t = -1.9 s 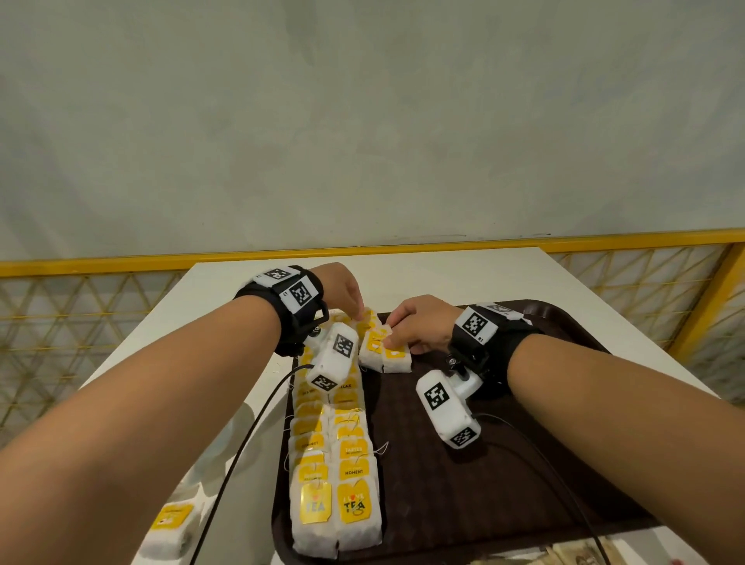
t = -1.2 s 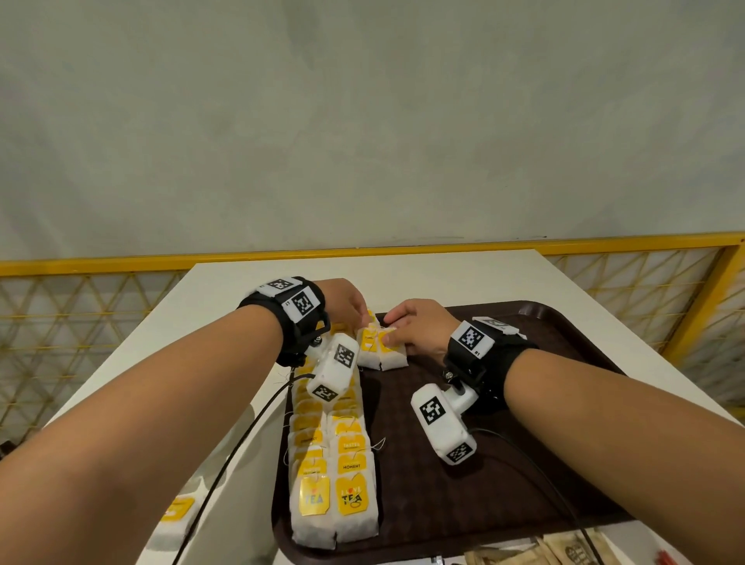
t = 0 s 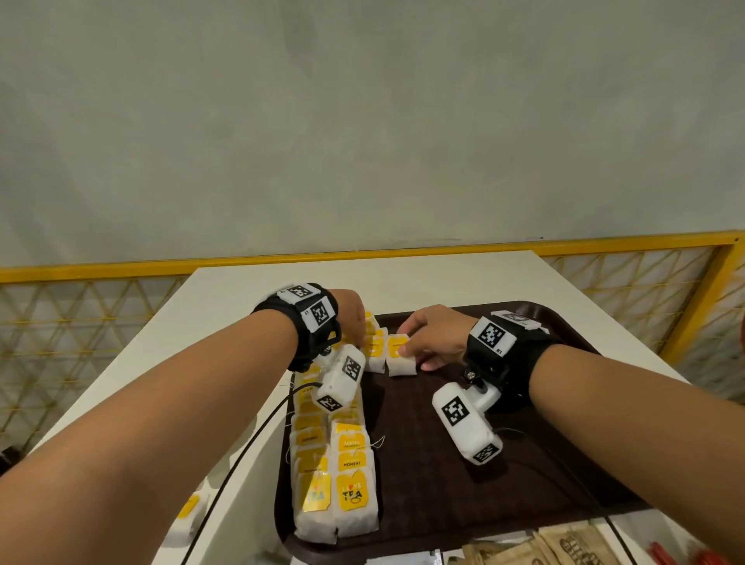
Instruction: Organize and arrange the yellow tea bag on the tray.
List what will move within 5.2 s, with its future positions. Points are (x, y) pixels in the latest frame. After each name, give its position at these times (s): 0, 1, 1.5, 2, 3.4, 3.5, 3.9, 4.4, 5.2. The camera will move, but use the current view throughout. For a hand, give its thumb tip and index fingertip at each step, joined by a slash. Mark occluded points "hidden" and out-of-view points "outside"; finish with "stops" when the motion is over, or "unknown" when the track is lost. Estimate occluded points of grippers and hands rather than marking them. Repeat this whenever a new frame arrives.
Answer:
tea bag with yellow tag: (400, 355) (374, 359) stops
left hand: (366, 339)/(353, 334) (353, 332)/(347, 329) (361, 331)/(349, 325) (340, 322)/(340, 317) (354, 321)/(339, 316) (355, 320)/(341, 317) (324, 296)/(319, 296) (344, 318)/(341, 320) (370, 316)/(352, 320)
right hand: (402, 352)/(398, 340) (381, 354)/(383, 342) (384, 345)/(371, 338) (377, 372)/(385, 357) (387, 334)/(373, 331) (383, 334)/(372, 331) (380, 327)/(370, 320) (372, 355)/(382, 347) (370, 368)/(382, 361)

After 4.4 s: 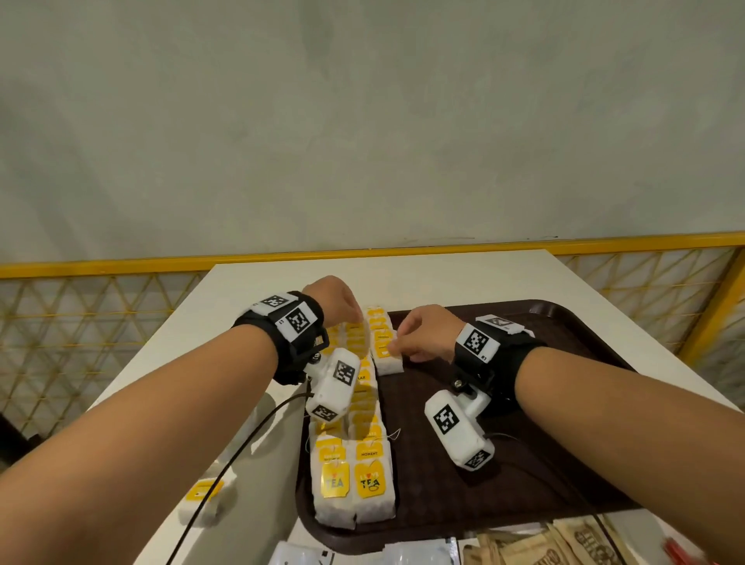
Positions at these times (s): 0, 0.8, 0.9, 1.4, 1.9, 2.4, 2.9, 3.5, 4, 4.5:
tea bag with yellow tag: hidden hidden hidden hidden hidden hidden hidden outside outside (56, 529)
left hand: (360, 314)/(356, 316) (385, 312)/(367, 316) (387, 319)/(367, 321) (373, 322)/(358, 319) (344, 290)/(351, 289) (331, 292)/(325, 319) (335, 293)/(331, 320) (296, 250)/(320, 273) outside (67, 556)/(66, 520)
right hand: (388, 350)/(398, 342) (385, 363)/(398, 356) (386, 363)/(399, 357) (387, 372)/(404, 361) (394, 354)/(404, 361) (393, 344)/(390, 339) (394, 333)/(387, 313) (326, 339)/(314, 334) outside outside

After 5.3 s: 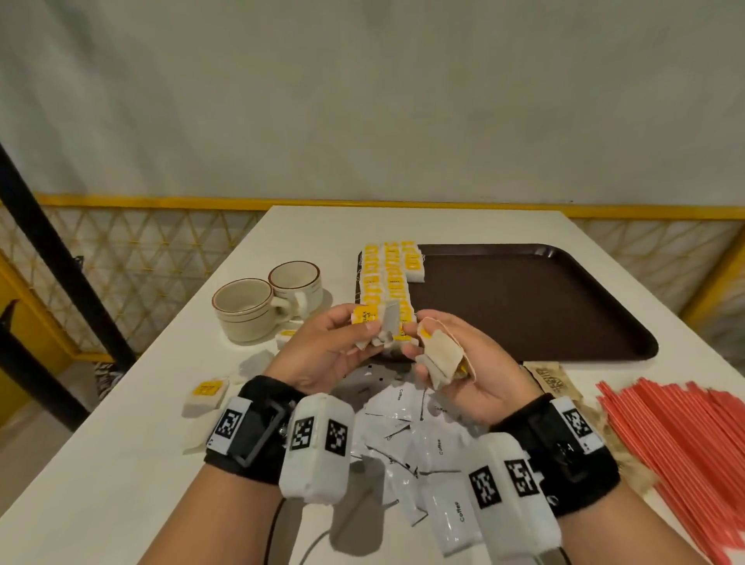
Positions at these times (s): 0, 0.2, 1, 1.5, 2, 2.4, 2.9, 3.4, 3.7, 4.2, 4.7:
tea bag with yellow tag: (376, 322) (378, 324) (381, 353) (366, 374) (360, 370) (359, 374) (346, 375) (341, 376) (346, 374) (362, 388) (371, 386)
tea bag with yellow tag: (442, 353) (452, 369) (413, 348) (421, 359) (425, 352) (419, 349) (428, 338) (421, 339) (417, 341) (395, 367) (408, 349)
tea bag with yellow tag: (458, 363) (459, 359) (455, 361) (457, 353) (465, 338) (463, 336) (467, 333) (464, 332) (462, 332) (438, 354) (450, 340)
left hand: (378, 324)/(383, 313) (376, 328)/(383, 314) (379, 350)/(382, 325) (365, 380)/(381, 353) (358, 363)/(365, 345) (359, 336)/(368, 321) (354, 329)/(338, 293) (341, 312)/(331, 278) (352, 320)/(325, 277) (397, 346)/(388, 306) (392, 332)/(397, 331)
right hand: (419, 317)/(409, 317) (425, 336)/(418, 317) (416, 341)/(420, 341) (421, 351)/(416, 344) (430, 340)/(428, 337) (426, 342)/(425, 334) (431, 334)/(437, 328) (429, 335)/(422, 322) (428, 334)/(425, 329) (403, 362)/(403, 361) (414, 340)/(417, 335)

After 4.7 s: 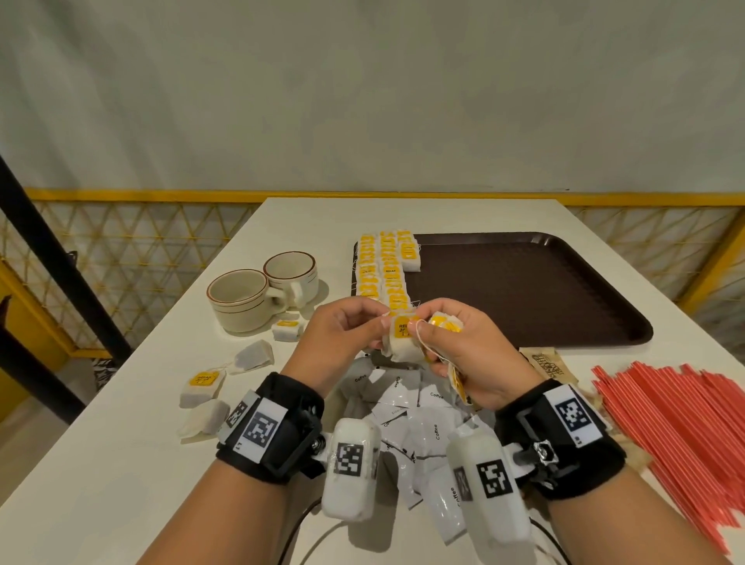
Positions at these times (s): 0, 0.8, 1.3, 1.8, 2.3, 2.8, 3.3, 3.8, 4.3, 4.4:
tea bag with yellow tag: (368, 373) (397, 367) (394, 349) (391, 347) (390, 339) (391, 349) (393, 339) (389, 329) (391, 333) (392, 334)
tea bag with yellow tag: (404, 337) (427, 353) (410, 326) (419, 326) (404, 335) (442, 332) (425, 336) (421, 327) stops
tea bag with yellow tag: (446, 326) (454, 337) (462, 328) (459, 319) (445, 327) (445, 355) (443, 347) (451, 345) (444, 349) (444, 350)
left hand: (388, 319)/(393, 318) (396, 338)/(417, 348) (401, 322)/(404, 329) (386, 328)/(403, 324) (394, 328)/(393, 316) (383, 331)/(407, 335) (410, 322)/(410, 320) (386, 309)/(389, 314) (405, 312)/(408, 313) (410, 312)/(409, 314)
right hand: (410, 326)/(413, 322) (439, 301)/(434, 302) (452, 298)/(450, 293) (424, 320)/(423, 320) (407, 327)/(416, 327) (436, 297)/(416, 303) (420, 314)/(396, 299) (414, 316)/(412, 297) (416, 314)/(416, 312) (416, 315)/(417, 314)

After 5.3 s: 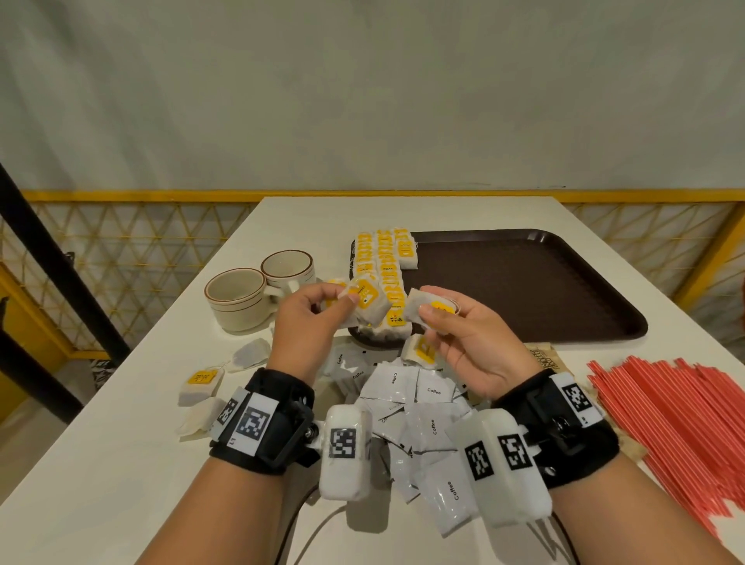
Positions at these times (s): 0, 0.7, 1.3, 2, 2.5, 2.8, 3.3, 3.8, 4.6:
tea bag with yellow tag: (368, 299) (380, 333) (372, 321) (400, 353) (379, 349) (374, 341) (389, 308) (420, 254) (413, 257)
tea bag with yellow tag: (430, 308) (402, 336) (417, 321) (400, 332) (376, 329) (370, 321) (387, 292) (423, 246) (414, 267)
tea bag with yellow tag: (423, 352) (423, 352) (423, 352) (423, 352) (423, 352) (418, 349) (439, 308) (439, 267) (421, 281)
left hand: (355, 292)/(351, 297) (383, 321)/(381, 318) (369, 313)/(381, 297) (388, 322)/(388, 293) (376, 323)/(369, 295) (368, 312)/(358, 292) (383, 284)/(374, 267) (418, 250)/(424, 241) (403, 248)/(407, 247)
right hand: (422, 308)/(420, 288) (409, 322)/(405, 290) (421, 313)/(417, 296) (402, 325)/(403, 313) (426, 304)/(422, 293) (419, 353)/(428, 342) (439, 300)/(432, 294) (440, 262)/(434, 256) (425, 261)/(422, 255)

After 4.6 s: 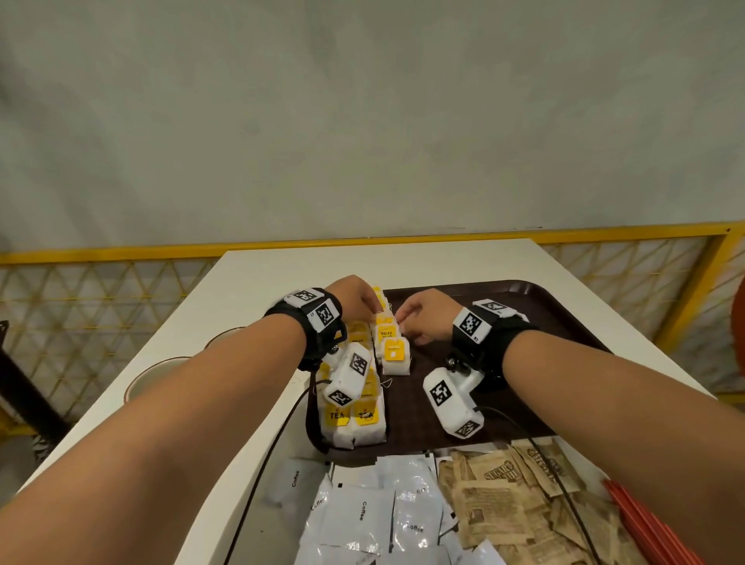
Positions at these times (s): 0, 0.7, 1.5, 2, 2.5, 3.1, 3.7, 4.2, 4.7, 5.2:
right hand: (399, 330)/(395, 324) (389, 322)/(388, 321) (397, 321)/(396, 321) (396, 319)/(394, 319) (393, 333)/(392, 323) (393, 329)/(394, 329) (397, 307)/(385, 303) (389, 318)/(383, 308) (392, 320)/(390, 315) (389, 312)/(388, 315)

